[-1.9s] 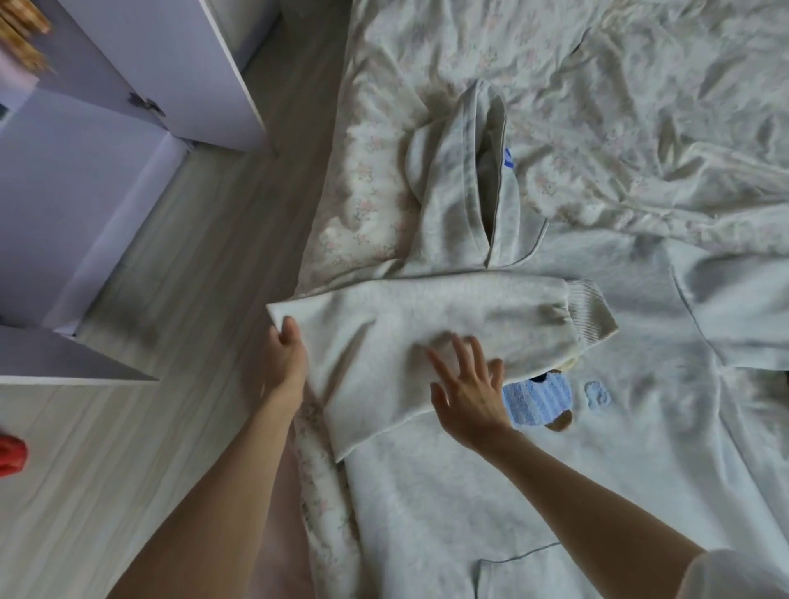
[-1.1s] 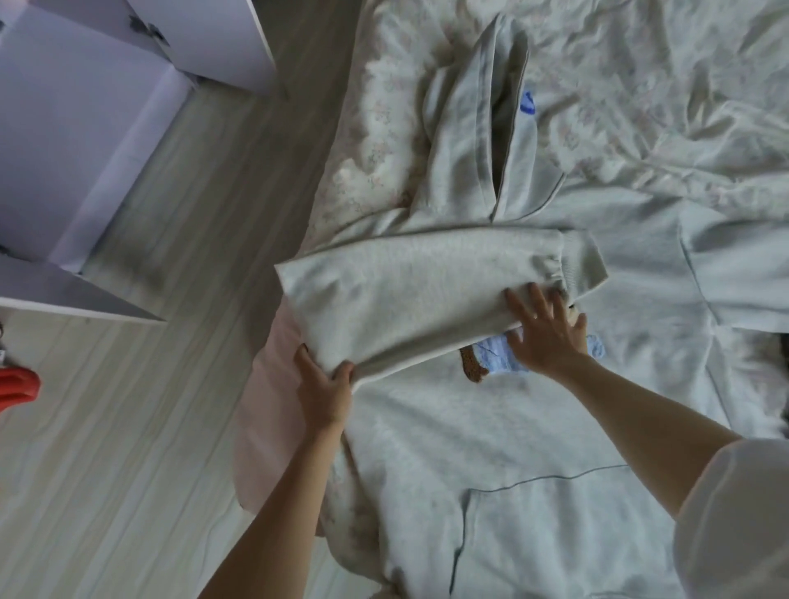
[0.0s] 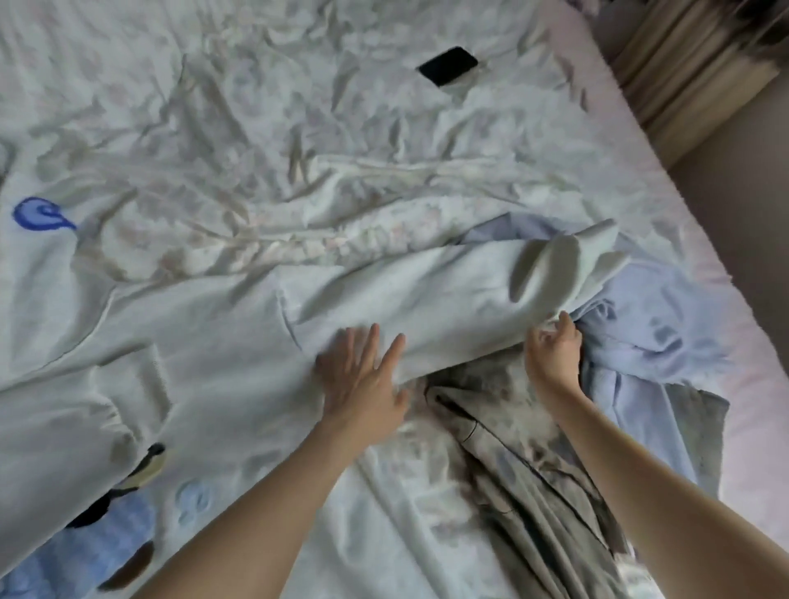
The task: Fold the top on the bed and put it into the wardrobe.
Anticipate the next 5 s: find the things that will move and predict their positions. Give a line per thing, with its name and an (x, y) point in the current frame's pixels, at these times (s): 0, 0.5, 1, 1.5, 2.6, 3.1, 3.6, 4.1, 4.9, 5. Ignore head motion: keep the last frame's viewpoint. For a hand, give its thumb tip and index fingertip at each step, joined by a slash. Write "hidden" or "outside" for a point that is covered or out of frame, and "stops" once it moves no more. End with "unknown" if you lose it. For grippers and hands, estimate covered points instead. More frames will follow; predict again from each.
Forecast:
light grey hoodie: (185, 457) (242, 396) (182, 510) (110, 578) (111, 574) (78, 593) (58, 579) (100, 558) (89, 407) (96, 405)
left hand: (407, 384)/(399, 330) (419, 375)/(410, 351) (243, 328)/(283, 347) (209, 499)/(227, 500) (265, 490)/(222, 477) (54, 441)/(57, 434) outside (26, 509)/(43, 473) (17, 264)/outside (5, 259)/outside
right hand: (529, 327)/(545, 319) (555, 305)/(560, 302) (373, 419)/(323, 388) (332, 468)/(335, 430) (374, 457)/(390, 443) (245, 448)/(244, 447) (163, 458)/(183, 446) (226, 426)/(241, 381) outside/(54, 204) (17, 217)/(74, 198)

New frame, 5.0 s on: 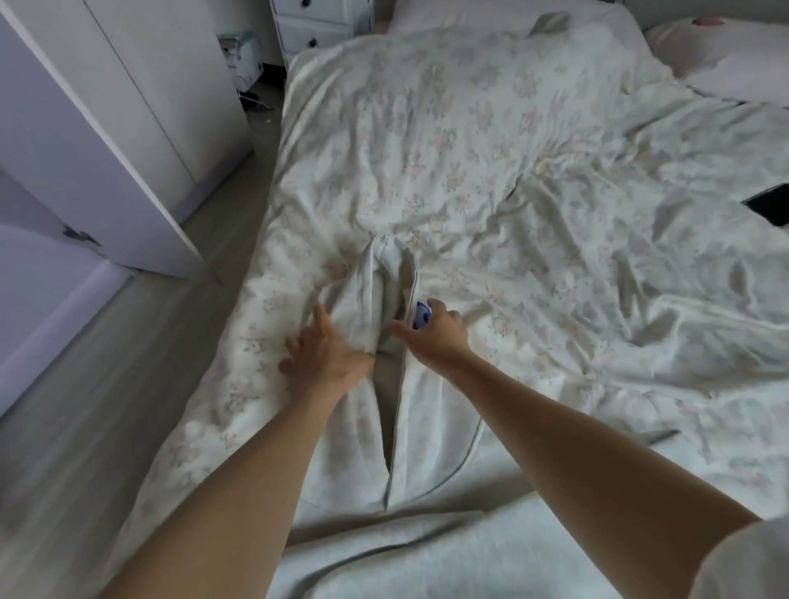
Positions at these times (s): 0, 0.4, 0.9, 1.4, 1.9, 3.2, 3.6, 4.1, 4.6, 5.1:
light grey hoodie: (432, 550) (407, 541) outside outside outside outside outside outside outside outside
left hand: (365, 354)/(311, 299) (267, 332)/(256, 306) (209, 434)/(185, 391) outside outside outside outside outside outside outside
right hand: (396, 321)/(424, 304) (461, 320)/(460, 309) (548, 373)/(535, 326) outside/(585, 583) outside outside outside outside outside/(647, 598) outside/(525, 581)

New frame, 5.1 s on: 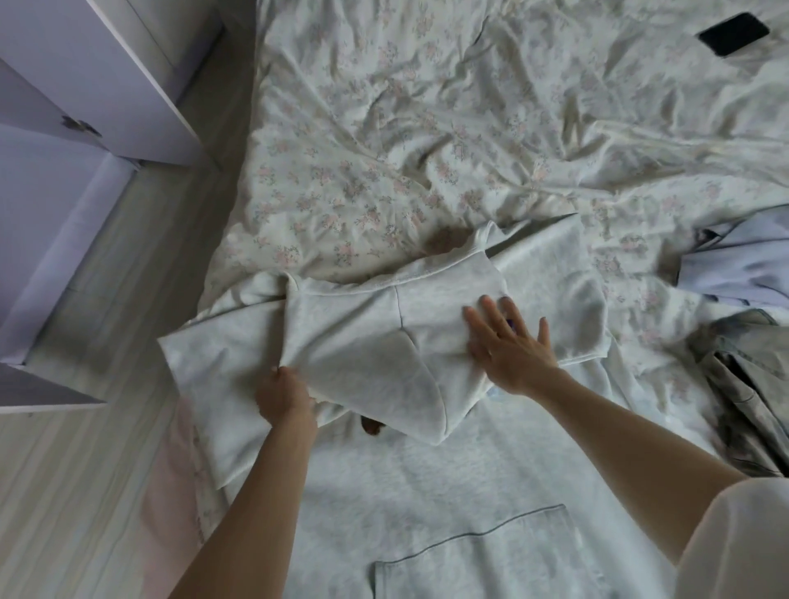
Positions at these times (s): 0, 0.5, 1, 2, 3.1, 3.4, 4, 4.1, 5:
light grey hoodie: (419, 432) (425, 432) (425, 433) (447, 475) (457, 496) (469, 437) (417, 365) (416, 363) (400, 372)
left hand: (286, 373)/(287, 369) (406, 428)/(384, 364) (409, 416)/(383, 346) outside unknown
right hand: (470, 341)/(467, 305) (439, 423)/(435, 363) (495, 417)/(491, 361) outside/(774, 594) (757, 478)/(730, 446) (698, 282)/(679, 273) (494, 259)/(506, 234) (447, 319)/(448, 278) (564, 388)/(568, 357)

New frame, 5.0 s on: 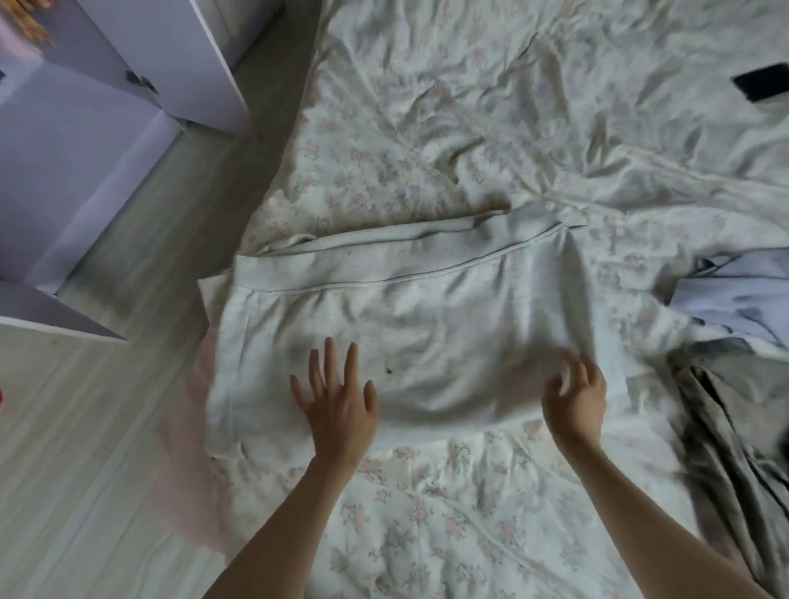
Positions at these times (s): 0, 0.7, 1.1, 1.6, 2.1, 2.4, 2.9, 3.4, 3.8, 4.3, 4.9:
light grey hoodie: (413, 340) (428, 341) (381, 335) (306, 350) (297, 355) (295, 353) (318, 354) (310, 354) (317, 359) (368, 353) (366, 364)
left hand: (370, 384)/(354, 352) (499, 368)/(476, 352) (330, 306)/(362, 323) (236, 339)/(263, 341) (229, 322)/(208, 303) (256, 305)/(242, 254) (291, 302)/(272, 266) (359, 291)/(354, 227) (344, 292)/(337, 253) (326, 303)/(310, 291) (327, 319)/(302, 278)
right hand: (556, 378)/(565, 353) (607, 327)/(599, 332) (418, 327)/(422, 295) (234, 433)/(231, 417) (327, 344)/(339, 302) (324, 336)/(339, 288) (340, 407)/(374, 366) (362, 409)/(423, 376) (392, 408)/(410, 412) (427, 349)/(475, 351) (447, 339)/(451, 322)

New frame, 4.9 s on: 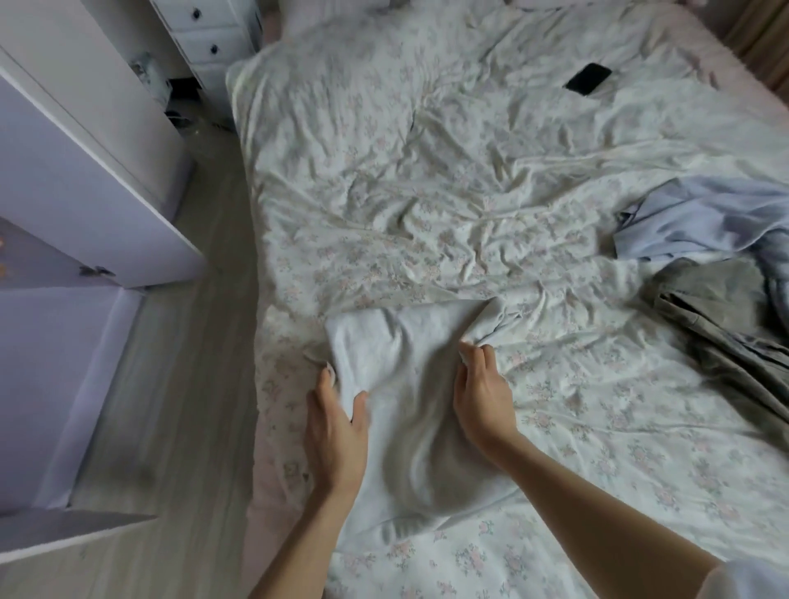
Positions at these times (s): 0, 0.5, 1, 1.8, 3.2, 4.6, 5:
light grey hoodie: (413, 414) (287, 413) hidden hidden hidden hidden hidden
left hand: (364, 393)/(327, 369) (106, 424)/outside unknown
right hand: (467, 360)/(462, 346) (407, 300)/(389, 284) unknown

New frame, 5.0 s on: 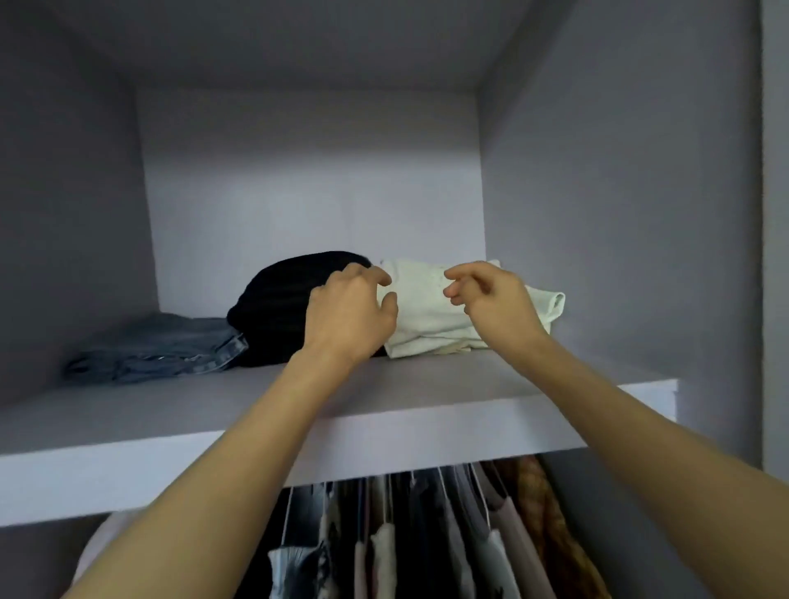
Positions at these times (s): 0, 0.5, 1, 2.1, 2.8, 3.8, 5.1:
left hand: (391, 288)/(387, 271) outside unknown
right hand: (466, 279)/(441, 275) outside unknown

